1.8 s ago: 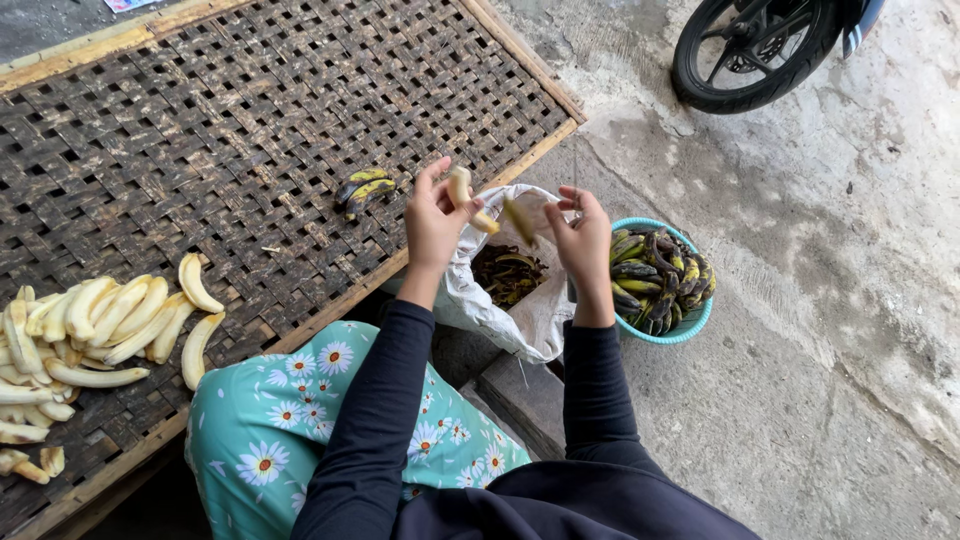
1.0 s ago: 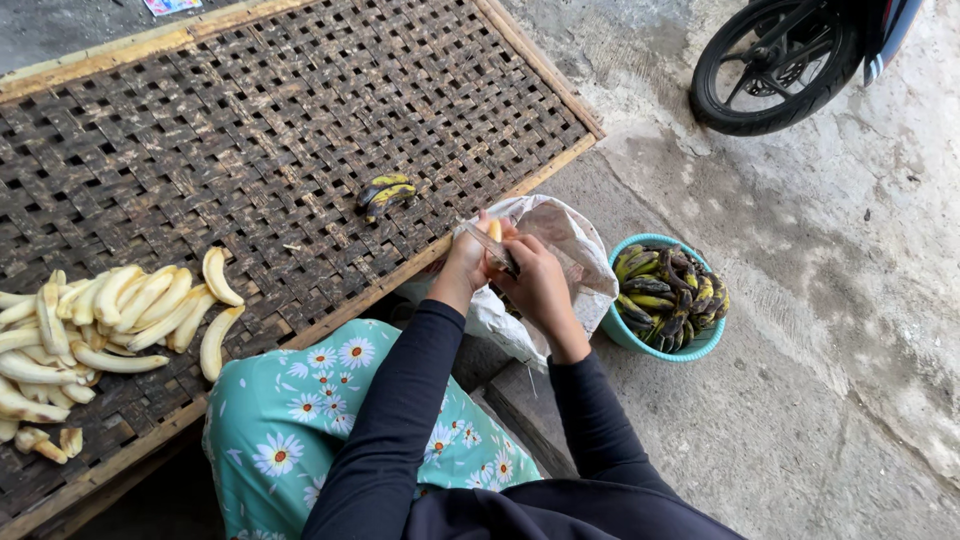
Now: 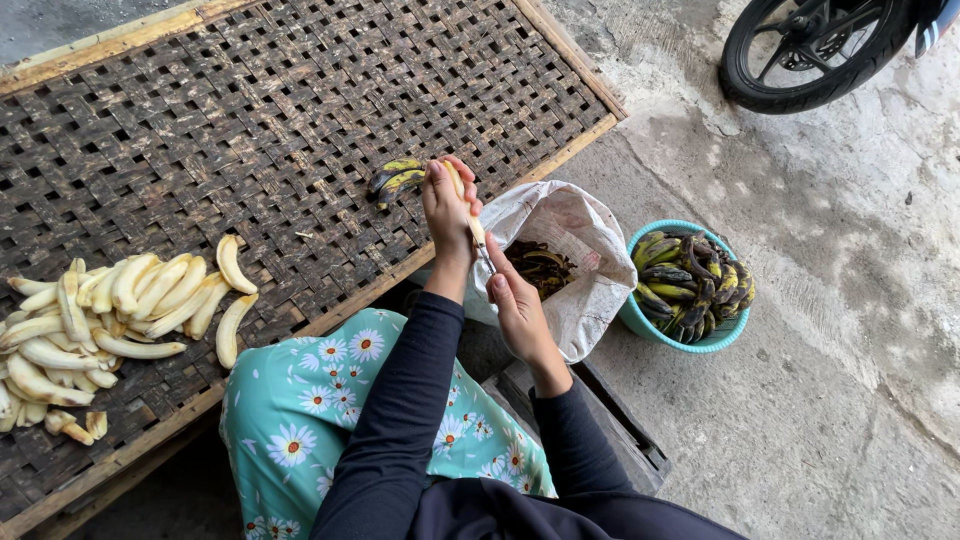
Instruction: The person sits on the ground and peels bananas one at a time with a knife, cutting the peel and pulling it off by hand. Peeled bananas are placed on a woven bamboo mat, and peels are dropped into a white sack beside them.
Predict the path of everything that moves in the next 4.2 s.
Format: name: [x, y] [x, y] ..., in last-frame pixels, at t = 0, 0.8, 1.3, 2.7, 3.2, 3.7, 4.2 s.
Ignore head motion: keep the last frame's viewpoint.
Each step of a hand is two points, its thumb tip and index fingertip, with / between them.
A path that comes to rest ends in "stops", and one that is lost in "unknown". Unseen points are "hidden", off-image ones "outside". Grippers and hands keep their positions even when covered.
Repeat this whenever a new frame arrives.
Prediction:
kitchen knife: [486, 260] [497, 238] [505, 225] [585, 294] [564, 229] [583, 258] [568, 291]
peeled banana: [465, 202] [488, 227] [443, 201] [241, 267] stops
small banana: [399, 183] [399, 183] [399, 183] [561, 219] [563, 241] [559, 245] [491, 195]
left hand: [429, 161]/[461, 172] [462, 188]/[485, 197] [460, 178]/[459, 164] [557, 234]/[558, 209] [554, 239]/[556, 222] [549, 237]/[568, 223] [487, 194]/[478, 172]
right hand: [493, 278]/[494, 238] [497, 256]/[498, 222] [473, 211]/[492, 155] [585, 233]/[590, 202] [566, 253]/[590, 221] [603, 230]/[572, 245] [588, 255]/[564, 264]

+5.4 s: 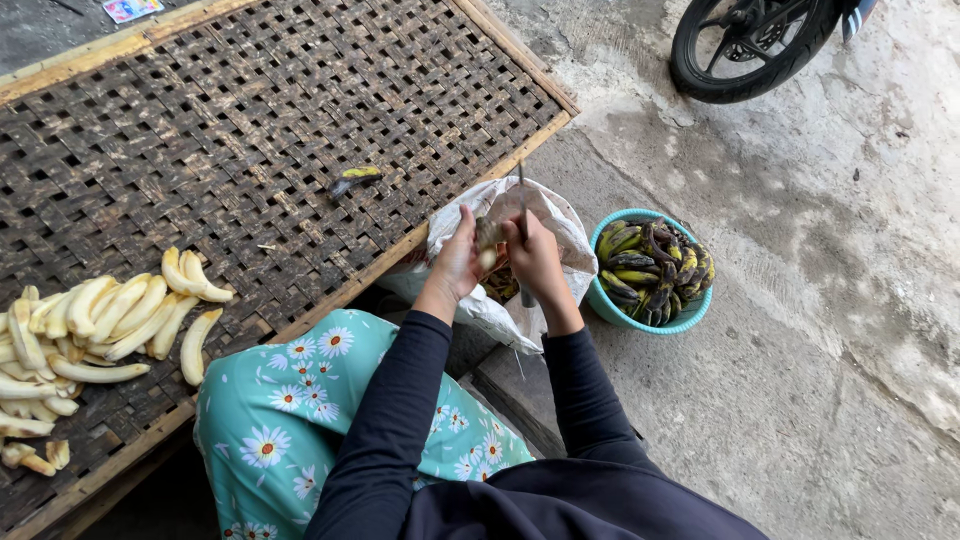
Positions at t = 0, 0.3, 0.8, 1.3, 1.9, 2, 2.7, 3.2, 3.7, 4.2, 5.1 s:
kitchen knife: [523, 228] [570, 208] [496, 286] [456, 271] [457, 255] [457, 254] [458, 236] [367, 164] [389, 164] [565, 222] [520, 227]
small banana: [487, 247] [490, 241] [444, 221] [433, 228] [446, 233] [447, 234] [409, 203] [132, 234] [146, 265] stops
small banana: [354, 179] [354, 179] [354, 179] [354, 179] [354, 179] [354, 179] [354, 179] [354, 179] [362, 190] [529, 220] [517, 233]
left hand: [464, 202]/[502, 225] [496, 221]/[508, 211] [414, 194]/[432, 182] [396, 196]/[418, 192] [413, 200]/[436, 201] [415, 200]/[439, 202] [414, 181]/[419, 169] [160, 230]/[117, 225] [299, 184]/[299, 161] [516, 225]/[525, 207] [514, 226]/[514, 208]
right hand: [505, 222]/[505, 229] [558, 192]/[547, 201] [496, 269]/[493, 233] [463, 289]/[459, 249] [462, 265]/[458, 231] [462, 263]/[458, 228] [432, 226]/[431, 184] [359, 190]/[373, 164] [375, 183]/[384, 177] [539, 229]/[546, 205] [519, 250]/[542, 212]

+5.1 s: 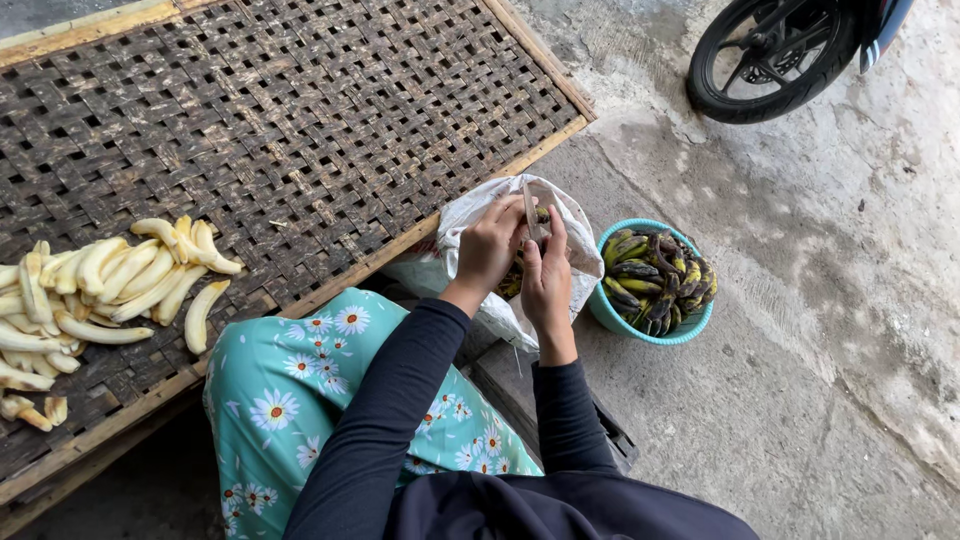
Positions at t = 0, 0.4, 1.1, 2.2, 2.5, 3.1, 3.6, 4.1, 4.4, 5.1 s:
kitchen knife: [533, 222] [551, 210] [537, 283] [539, 231] [647, 192] [553, 214] [544, 223] [594, 207] [617, 217] [480, 266]
small banana: [530, 228] [540, 226] [461, 184] [497, 211] [525, 225] [514, 215] [509, 223] [513, 229] [519, 229] [442, 208]
left hand: [527, 221]/[529, 203] [530, 224]/[538, 207] [454, 179]/[443, 158] [501, 201]/[498, 183] [523, 227]/[535, 211] [510, 209]/[516, 199] [500, 215]/[507, 240] [515, 233]/[522, 201] [518, 239]/[530, 205] [413, 177]/[436, 168]
right hand: [530, 245]/[556, 210] [552, 222]/[550, 216] [551, 253]/[524, 256] [534, 228]/[538, 231] [634, 195]/[630, 199] [530, 197]/[529, 193] [527, 212]/[522, 213] [580, 192]/[571, 193] [612, 193]/[602, 193] [480, 272]/[485, 233]

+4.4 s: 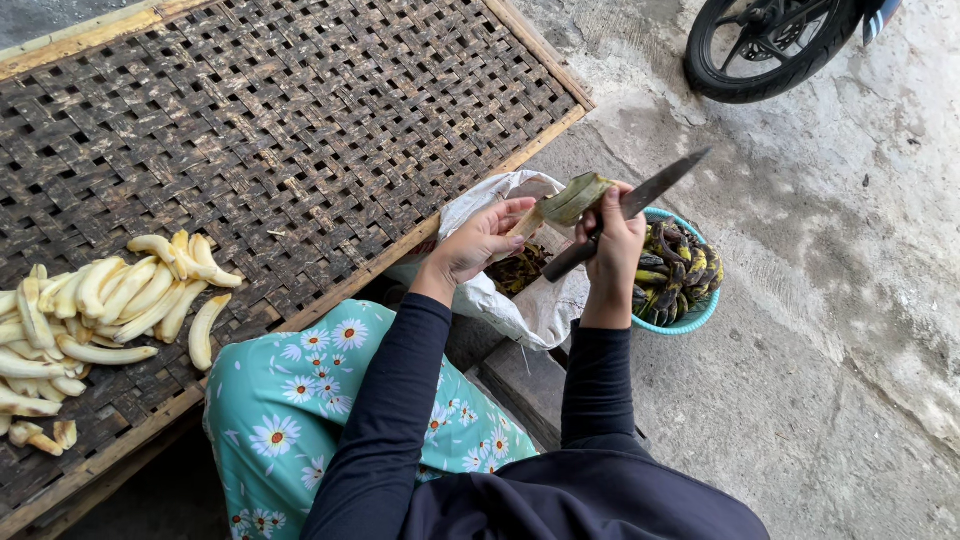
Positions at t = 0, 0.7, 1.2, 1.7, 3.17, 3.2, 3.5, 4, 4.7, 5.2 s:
kitchen knife: [622, 213] [484, 269] [468, 264] [470, 261] [574, 262] [578, 257] [614, 304] [547, 279] [612, 303] [693, 343]
small banana: [522, 228] [442, 210] [440, 210] [444, 210] [325, 182] [294, 183] [246, 205] [164, 244] stops
left hand: [521, 239]/[532, 203] [412, 180]/[434, 169] [401, 172]/[427, 173] [406, 172]/[431, 175] [327, 163]/[318, 163] [304, 168]/[290, 162] [138, 237]/[97, 222] [275, 218]/[282, 219] [296, 198]/[296, 200] [533, 202]/[533, 200]
right hand: [616, 189]/[606, 189] [485, 276]/[488, 235] [475, 279]/[468, 242] [473, 273]/[469, 236] [574, 190]/[581, 171] [589, 196]/[590, 181] [634, 276]/[604, 271] [556, 254]/[533, 248] [623, 281]/[603, 273] [689, 319]/[691, 317]

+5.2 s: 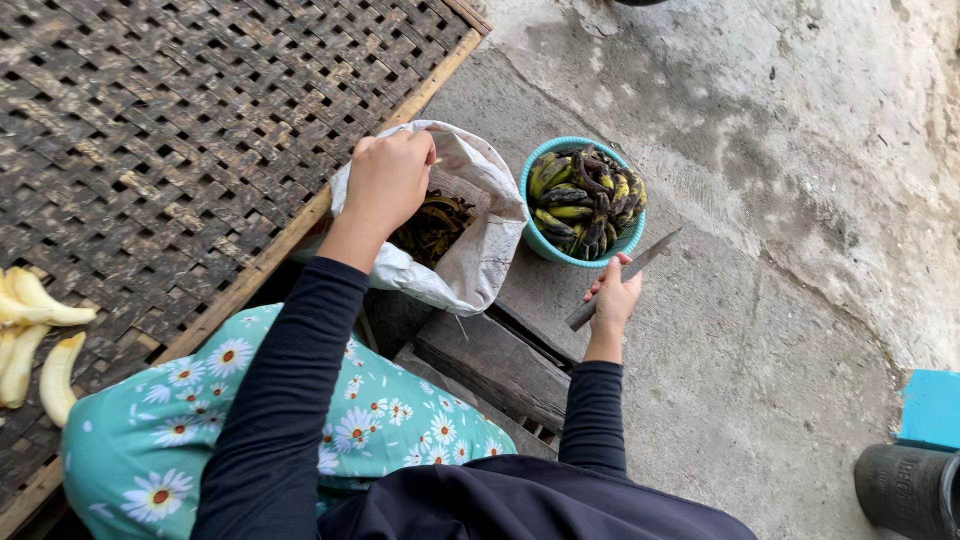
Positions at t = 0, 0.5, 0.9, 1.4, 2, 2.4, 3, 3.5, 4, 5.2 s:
kitchen knife: [622, 278] [560, 245] [554, 268] [563, 250] [574, 229] [581, 215] [634, 170] outside [214, 105] [278, 105]
turquoise basket of bananas: [582, 201] [582, 199] [577, 218] [563, 245] stops
bunch of blackened bananas: [612, 189] [612, 189] [612, 189] [612, 189] [612, 189] [594, 201] [590, 193] [242, 63] [148, 147] [221, 177]
left hand: [427, 160]/[426, 158] [425, 199]/[427, 188] [446, 213]/[444, 200] [447, 219]/[441, 207] [438, 209]/[443, 200] [453, 216]/[458, 205] [462, 194]/[459, 175] [174, 96]/[213, 92] [110, 136]/[170, 129] [193, 158]/[153, 155]
right hand: [616, 255]/[617, 251] [559, 255]/[561, 247] [559, 269]/[558, 269] [600, 218]/[610, 205] [572, 204]/[587, 205] [579, 210]/[581, 211] [629, 200]/[643, 196] [345, 43]/[346, 1] [233, 136]/[239, 114] [234, 119]/[245, 84]

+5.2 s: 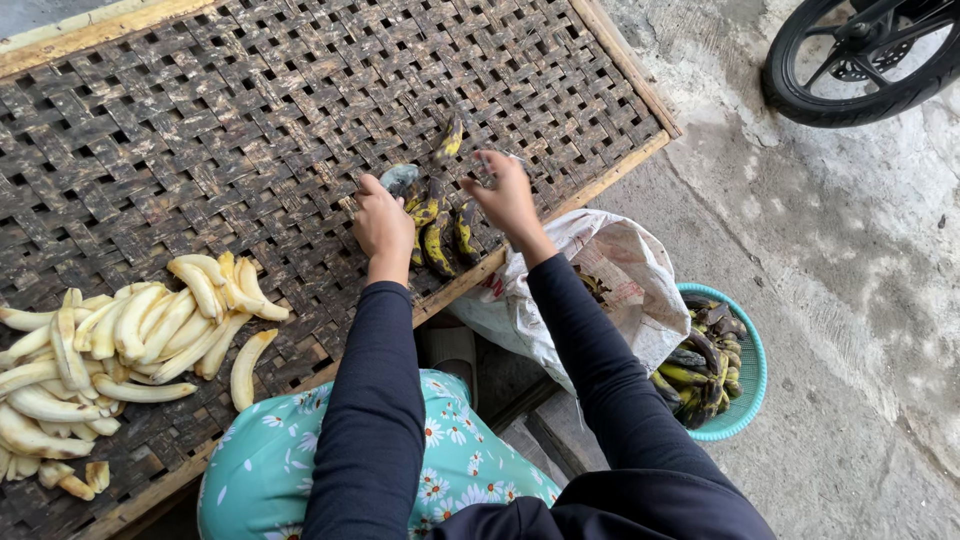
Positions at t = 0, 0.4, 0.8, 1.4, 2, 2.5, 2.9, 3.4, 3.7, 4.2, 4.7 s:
kitchen knife: [492, 172] [461, 170] [498, 169] [485, 170] [651, 252] [674, 294] [674, 318] [586, 335] [609, 304] [651, 251] [696, 193]
white sack: [597, 297] [597, 297] [597, 297] [597, 297] [597, 297] [597, 297] [591, 303] [553, 303] [539, 309] [551, 304] [581, 312]
dark banana crown stem: [483, 170] [517, 167] stops
black-spotted yellow banana: hidden [420, 159] [471, 154] [487, 173] [504, 191] stops
grey mouldy banana: [396, 179] [397, 159] [407, 181] [435, 167] [594, 241] [625, 276] hidden hidden hidden hidden hidden
small green-black banana: hidden hidden hidden hidden hidden hidden hidden [595, 268] [595, 268] [622, 232] [663, 178]
left hand: [399, 196]/[372, 187] [411, 164]/[387, 162] [396, 176]/[418, 174] [448, 182]/[434, 165] [591, 275]/[579, 244] [619, 303]/[598, 263] [590, 298]/[597, 269] [538, 354]/[531, 334] [530, 358]/[528, 345] [548, 352]/[552, 347] [639, 352]/[636, 333]
right hand: [454, 177]/[471, 148] [421, 195]/[430, 172] [456, 162]/[474, 153] [445, 186]/[455, 169] [613, 252]/[618, 242] [640, 283]/[644, 277] [663, 318]/[685, 315] [573, 335]/[567, 336] [617, 272]/[622, 260] [571, 278]/[578, 277] [664, 193]/[681, 195]

